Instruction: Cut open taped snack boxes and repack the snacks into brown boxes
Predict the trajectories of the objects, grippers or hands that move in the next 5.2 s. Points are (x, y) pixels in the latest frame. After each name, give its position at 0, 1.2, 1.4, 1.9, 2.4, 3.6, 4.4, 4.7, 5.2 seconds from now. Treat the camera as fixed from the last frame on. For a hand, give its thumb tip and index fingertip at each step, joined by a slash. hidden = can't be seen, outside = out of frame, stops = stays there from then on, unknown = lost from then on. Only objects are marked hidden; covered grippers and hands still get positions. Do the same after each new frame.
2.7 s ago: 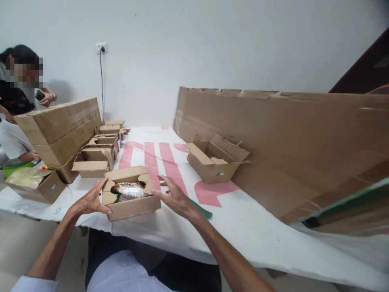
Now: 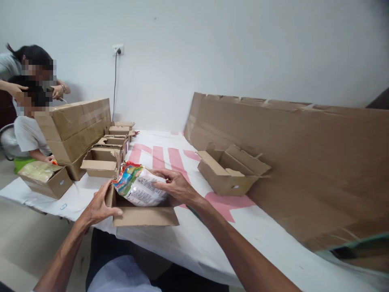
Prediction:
red and clear rice cracker bag: (140, 186) (154, 170) (156, 167) (147, 166) (146, 166) (148, 158) (145, 158) (146, 160) (144, 161)
left hand: (122, 211)/(114, 178) (141, 163)/(137, 162) (131, 163)/(127, 158) (136, 179)/(137, 171) (134, 180)/(135, 172) (123, 173)/(119, 179) (127, 170)/(125, 171) (127, 172)/(124, 175) (124, 174)/(118, 180)
right hand: (153, 184)/(147, 174) (146, 175)/(148, 164) (157, 173)/(150, 165) (161, 164)/(155, 154) (156, 162)/(153, 157) (165, 149)/(158, 154) (160, 149)/(153, 152) (165, 142)/(160, 153) (164, 139)/(164, 154)

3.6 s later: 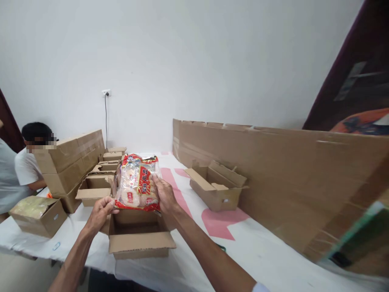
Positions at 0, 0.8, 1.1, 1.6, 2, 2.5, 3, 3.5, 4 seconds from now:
red and clear rice cracker bag: (137, 183) (135, 184) (136, 186) (135, 187) (134, 188) (129, 185) stops
left hand: (118, 200)/(115, 206) (121, 196)/(120, 198) (121, 198)/(120, 202) (119, 201)/(114, 208) (118, 202)/(113, 209) (115, 199)/(110, 206) stops
right hand: (152, 174)/(149, 179) (147, 174)/(144, 178) (151, 168)/(150, 178) (150, 166)/(153, 178) (149, 166)/(153, 178) (146, 180)/(142, 182) unknown

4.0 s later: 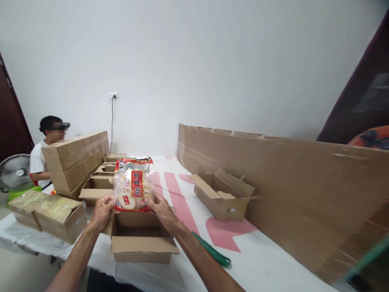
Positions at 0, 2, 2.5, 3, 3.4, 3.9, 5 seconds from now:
red and clear rice cracker bag: (133, 185) (190, 172) (190, 174) (178, 170) (138, 168) (104, 197) (98, 201)
small open brown cardboard box: (97, 190) hidden hidden (110, 180) stops
right hand: (144, 198)/(143, 194) (192, 188)/(191, 184) (191, 188)/(192, 185) (182, 183)/(181, 180) (148, 177)/(146, 173) (112, 195)/(111, 191) outside

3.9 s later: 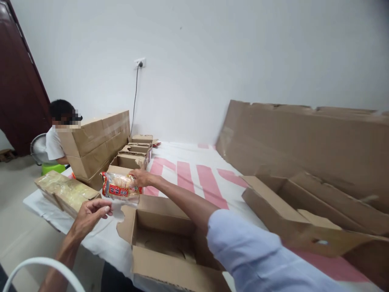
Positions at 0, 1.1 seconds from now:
red and clear rice cracker bag: (122, 187) (113, 200)
left hand: (111, 208)/(112, 205) (113, 233)/(117, 226)

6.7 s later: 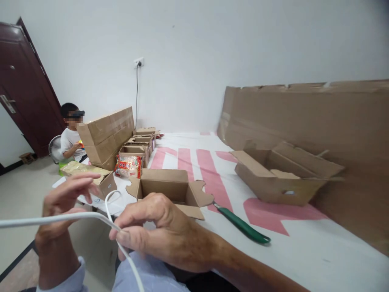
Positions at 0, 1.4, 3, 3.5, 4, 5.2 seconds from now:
brown cardboard box with notched flaps: (166, 192) (166, 192) (166, 192) (166, 192) (166, 192) (225, 148)
right hand: (111, 239)/(113, 255) (124, 208)/(125, 218) outside unknown

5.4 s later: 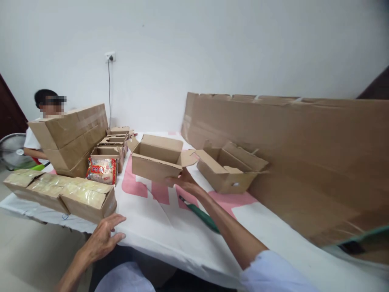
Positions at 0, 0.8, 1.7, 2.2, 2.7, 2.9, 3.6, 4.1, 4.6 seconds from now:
brown cardboard box with notched flaps: (158, 161) (143, 168) stops
green-handled knife: (201, 214) hidden (201, 212) (188, 201) (169, 205) (170, 205) (175, 208) (148, 209) (135, 205)
box with shiny yellowish tape: (89, 200) (89, 200) (119, 207) (133, 210) (135, 210) (136, 211) (141, 214) (142, 218) (141, 217)
left hand: (121, 235)/(125, 219) (116, 238)/(120, 221) (114, 219)/(113, 196) (106, 197)/(108, 194) (109, 193)/(110, 198) (112, 198)/(111, 199) (121, 208)/(123, 197) (120, 219)/(124, 201) (118, 220)/(123, 201)
right hand: (166, 176)/(170, 162) (155, 181)/(159, 168) (207, 221)/(207, 218) (190, 212)/(188, 211) (170, 213)/(167, 207) (171, 214)/(168, 207) (177, 218)/(173, 210) (157, 210)/(147, 207) (144, 203)/(140, 209)

